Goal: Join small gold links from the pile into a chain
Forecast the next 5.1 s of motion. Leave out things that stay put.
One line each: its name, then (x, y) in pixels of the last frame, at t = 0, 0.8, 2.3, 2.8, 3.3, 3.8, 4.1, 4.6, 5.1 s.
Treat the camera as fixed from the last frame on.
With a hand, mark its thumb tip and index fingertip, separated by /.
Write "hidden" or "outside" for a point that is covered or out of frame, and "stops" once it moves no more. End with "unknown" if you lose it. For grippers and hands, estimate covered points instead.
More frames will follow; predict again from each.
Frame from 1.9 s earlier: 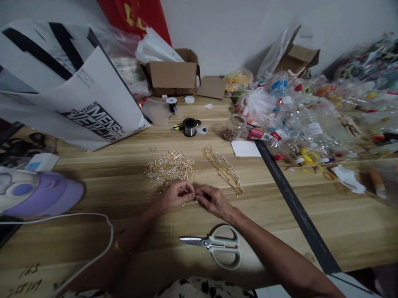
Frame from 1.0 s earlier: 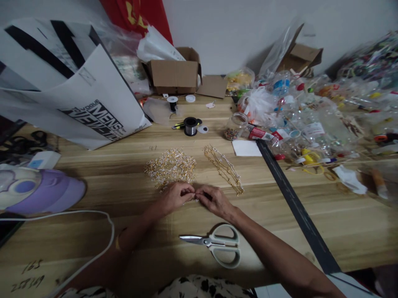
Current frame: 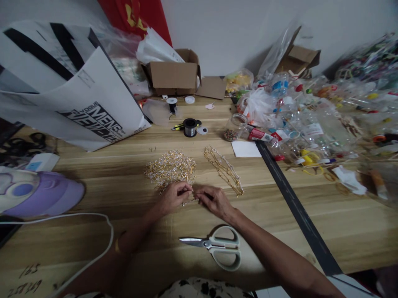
right hand: (197, 195)/(196, 200) (200, 197)/(199, 200) (199, 198)/(199, 201) (199, 197)/(199, 200) (199, 196)/(198, 200) (198, 196)/(198, 199) (200, 193)/(199, 197) (205, 187)/(202, 187) (202, 193)/(198, 193)

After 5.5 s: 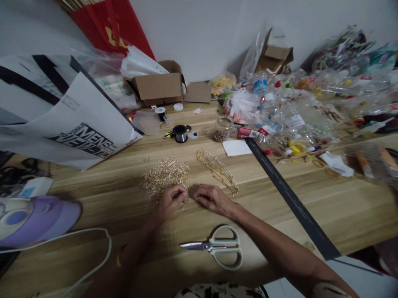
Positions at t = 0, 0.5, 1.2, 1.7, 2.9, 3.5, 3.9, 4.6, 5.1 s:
left hand: (189, 194)/(186, 198) (189, 194)/(188, 197) (192, 195)/(187, 195) (194, 201)/(192, 203) stops

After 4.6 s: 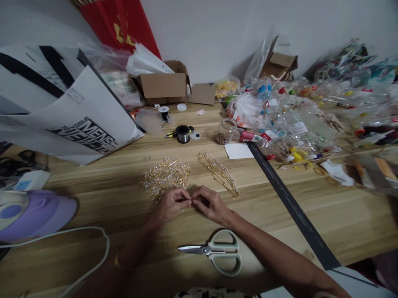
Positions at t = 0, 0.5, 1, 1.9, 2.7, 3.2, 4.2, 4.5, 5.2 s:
left hand: (194, 203)/(189, 203) (193, 202)/(189, 203) (192, 200)/(192, 200) (192, 198)/(191, 199) (192, 199)/(191, 200) (191, 196)/(190, 200) (190, 193)/(187, 200) (189, 193)/(187, 199) (188, 190)/(185, 197)

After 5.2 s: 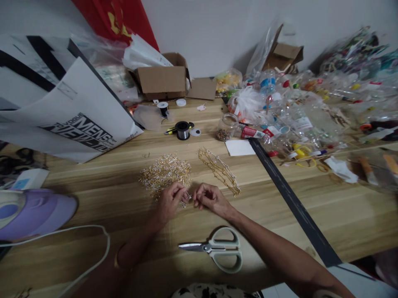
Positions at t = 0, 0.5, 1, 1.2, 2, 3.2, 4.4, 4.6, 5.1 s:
left hand: (188, 188)/(185, 195) (188, 190)/(186, 194) (190, 192)/(187, 197) (190, 192)/(187, 197) (190, 191)/(187, 197) (195, 200)/(187, 200) (195, 202)/(192, 204) (194, 199)/(191, 201) (193, 199)/(190, 200)

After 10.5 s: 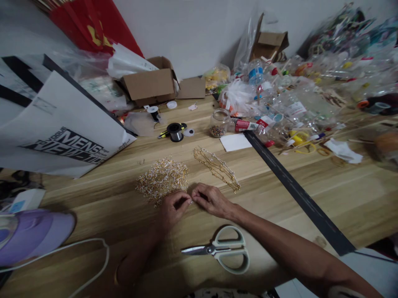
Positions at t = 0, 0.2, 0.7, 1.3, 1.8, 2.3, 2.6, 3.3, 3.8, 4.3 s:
left hand: (190, 200)/(190, 203) (190, 199)/(191, 203) (190, 199)/(190, 203) (190, 197)/(188, 201) (186, 195)/(186, 200) (186, 193)/(185, 198) (185, 193)/(186, 197) (187, 194)/(184, 201) (189, 198)/(186, 201) (190, 198)/(186, 197)

